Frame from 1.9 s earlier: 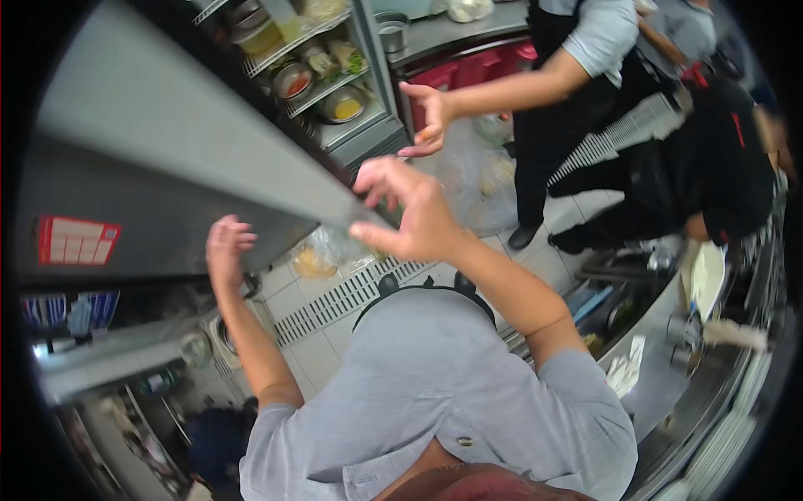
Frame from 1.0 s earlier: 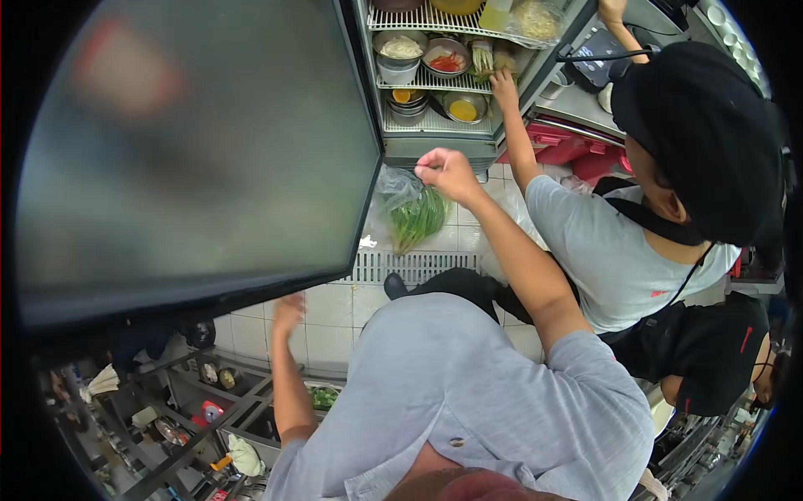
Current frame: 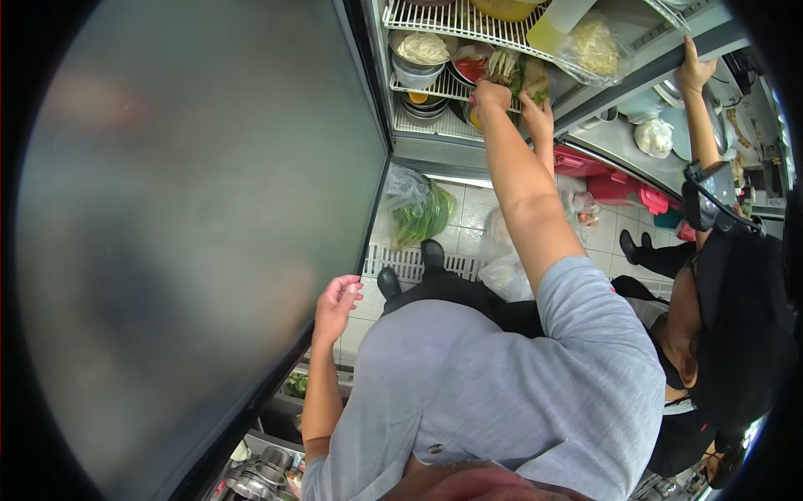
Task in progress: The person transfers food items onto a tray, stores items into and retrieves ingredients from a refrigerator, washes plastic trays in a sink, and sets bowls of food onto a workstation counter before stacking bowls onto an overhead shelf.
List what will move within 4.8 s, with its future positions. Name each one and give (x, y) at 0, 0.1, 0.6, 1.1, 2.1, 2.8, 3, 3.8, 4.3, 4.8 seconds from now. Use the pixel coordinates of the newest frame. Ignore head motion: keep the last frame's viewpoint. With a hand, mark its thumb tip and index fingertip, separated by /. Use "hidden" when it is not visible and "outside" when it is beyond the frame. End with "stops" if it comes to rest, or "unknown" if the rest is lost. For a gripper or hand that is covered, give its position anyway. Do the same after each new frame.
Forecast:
bowl of red strips and white slices: (472, 65) (472, 64) (476, 67) (476, 74) (489, 112) (479, 106) (471, 119) (408, 214) stops
wrapped bundle of green onions: (503, 64) (503, 64) (503, 64) (503, 64) (503, 64) (487, 79) (514, 74) (525, 72) (525, 72) hidden
left hand: (353, 285)/(356, 279) (350, 283)/(354, 277) (354, 283)/(356, 278) (353, 283)/(354, 278) (467, 132)/(454, 144) (450, 120)/(449, 120) (436, 136)/(437, 135) (374, 250)/(375, 240) (374, 255)/(376, 245) (375, 246)/(377, 236)
right hand: (481, 82)/(479, 87) (487, 80)/(484, 83) (493, 81)/(488, 82) (493, 88)/(486, 90) (502, 130)/(497, 133) (482, 91)/(493, 94) (513, 75)/(520, 76) (494, 133)/(497, 143) (501, 127)/(497, 129) (496, 139)/(494, 140)

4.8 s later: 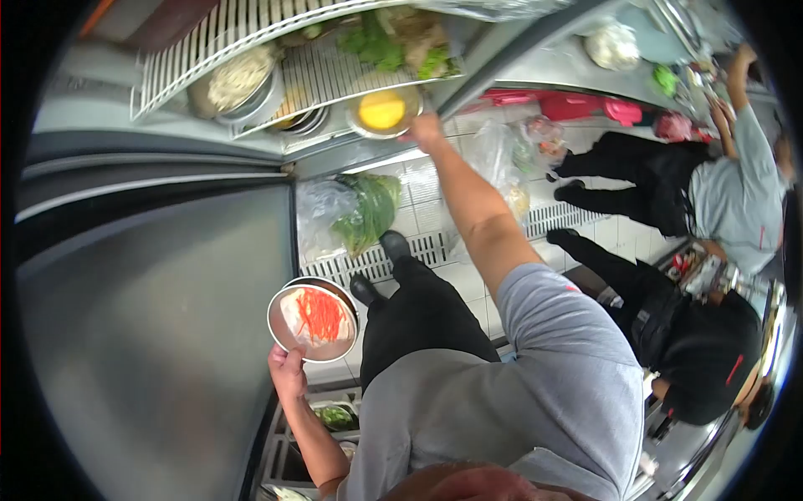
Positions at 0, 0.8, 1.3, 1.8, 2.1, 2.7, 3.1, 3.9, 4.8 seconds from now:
bowl of red strips and white slices: (312, 321) (328, 326) (430, 387) outside outside outside stops
steel bowl of yellow liquid: (383, 110) (472, 379) (497, 460) outside outside outside hidden hidden hidden
stack of steel bowls with orange slices: (302, 120) (302, 120) (302, 120) (302, 120) (302, 120) (302, 120) (302, 120) (302, 120) (222, 73)
left hand: (300, 348)/(298, 333) (295, 326)/(307, 308) (387, 375)/(406, 362) (475, 493)/(479, 488) outside (449, 496)/(444, 483) (272, 301)/(280, 291) (213, 376)/(223, 377) (184, 348)/(191, 347)
right hand: (404, 119)/(403, 119) (476, 377)/(473, 371) (482, 450)/(480, 444) outside outside outside (396, 417)/(390, 407) (197, 85)/(210, 85) (210, 69)/(215, 75)

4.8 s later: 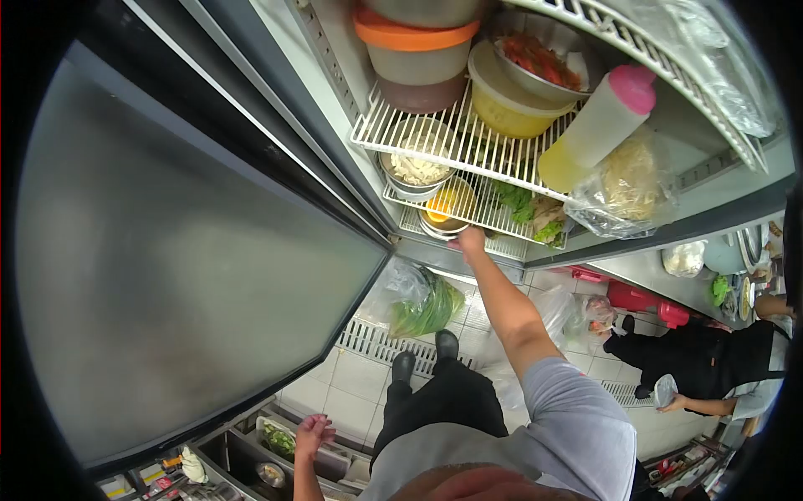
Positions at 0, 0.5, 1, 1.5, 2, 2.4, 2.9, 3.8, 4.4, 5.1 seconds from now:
stack of steel bowls with orange slices: (447, 208) (492, 326) (528, 371) (502, 364) (500, 365) (514, 370) (529, 398) (570, 448) (674, 317) (556, 493)
steel bowl of bagged raw meat: (424, 10) (424, 10) (424, 10) (430, 12) (422, 22) (420, 31) (476, 205) (661, 378) (557, 342) (616, 345)
plastic bag of raw meat: hidden hidden hidden hidden hidden hidden (495, 296) (658, 423) (571, 388) (619, 417)
left hand: (323, 419)/(324, 418) (524, 179)/(512, 105) (554, 105)/(523, 80) (425, 33)/(390, 9) (400, 40)/(366, 29) (389, 83)/(358, 71) (443, 323)/(424, 315) (635, 426)/(646, 414) (539, 410)/(541, 401) (589, 423)/(605, 411)
right hand: (460, 219)/(456, 221) (507, 332)/(500, 332) (533, 380)/(526, 378) (515, 373)/(509, 371) (515, 372)/(509, 370) (525, 374)/(519, 370) (533, 400)/(527, 394) (556, 448)/(550, 440) (649, 320)/(643, 312) (521, 482)/(517, 476)

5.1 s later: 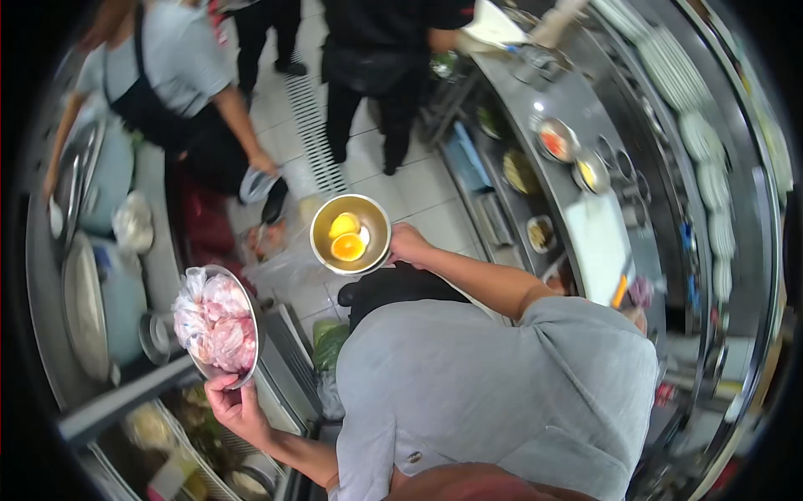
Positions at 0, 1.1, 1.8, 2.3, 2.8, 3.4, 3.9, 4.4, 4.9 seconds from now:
stack of steel bowls with orange slices: (350, 234) (521, 64) stops
steel bowl of bagged raw meat: (217, 326) (206, 341) (208, 425) (232, 468) (216, 484) (216, 492) (216, 498) outside (306, 352)
plastic bag of raw meat: (230, 344) (227, 352) (234, 420) (199, 431) (230, 459) (222, 467) (216, 474) outside (322, 346)
left hand: (246, 379)/(232, 381) (250, 378)/(235, 385) (268, 440)/(250, 453) (277, 473)/(266, 485) (254, 489)/(243, 499) (234, 483)/(231, 483) (246, 499)/outside outside outside
right hand: (380, 240)/(380, 244) (515, 76)/(510, 78) (253, 425)/(222, 399) (186, 418)/(175, 425) (229, 460)/(179, 451) (217, 459)/(200, 453) (210, 475)/(200, 469) (262, 476)/(266, 475) (323, 316)/(323, 316)

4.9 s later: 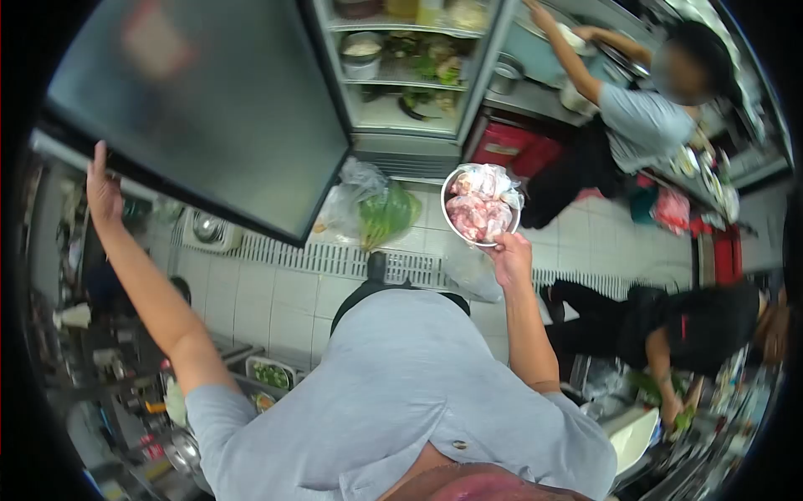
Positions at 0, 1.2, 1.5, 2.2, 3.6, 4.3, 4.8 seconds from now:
glass refrigerator door: (207, 106) (443, 61) stops
steel bowl of bagged raw meat: (482, 204) (443, 328) (409, 233) (252, 137) (277, 159) hidden hidden
plastic bag of raw meat: (478, 218) (437, 338) (405, 247) (248, 148) (274, 162) hidden hidden
dark gray freezer door: hidden (230, 97) (235, 91) (133, 202) (168, 252) (178, 205) (280, 118)
left hand: (99, 150)/(103, 145) (191, 32)/(172, 32) (226, 20)/(223, 27) (82, 223)/(82, 220) (151, 324)/(152, 330) (176, 231)/(177, 231) (179, 102)/(184, 98)
right hand: (499, 234)/(500, 234) (436, 353)/(440, 348) (418, 267)/(420, 265) (266, 146)/(269, 146) (282, 166)/(283, 165) (326, 258)/(332, 267) (409, 344)/(408, 346)

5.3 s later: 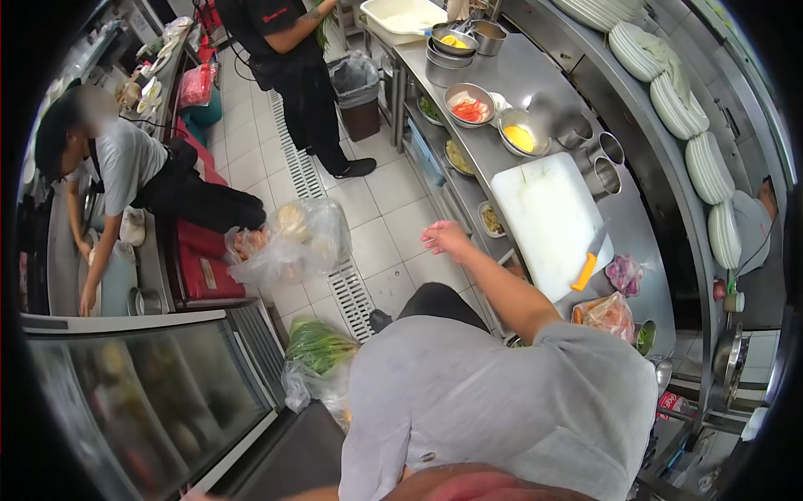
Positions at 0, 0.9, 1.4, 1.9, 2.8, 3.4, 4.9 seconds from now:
bowl of red strips and white slices: (469, 105) (467, 114) (455, 113) (402, 59) (338, 103) (215, 130) (186, 84)
stack of steel bowls with orange slices: (452, 50) (452, 50) (452, 50) (452, 50) (457, 56) (291, 103) (247, 29)

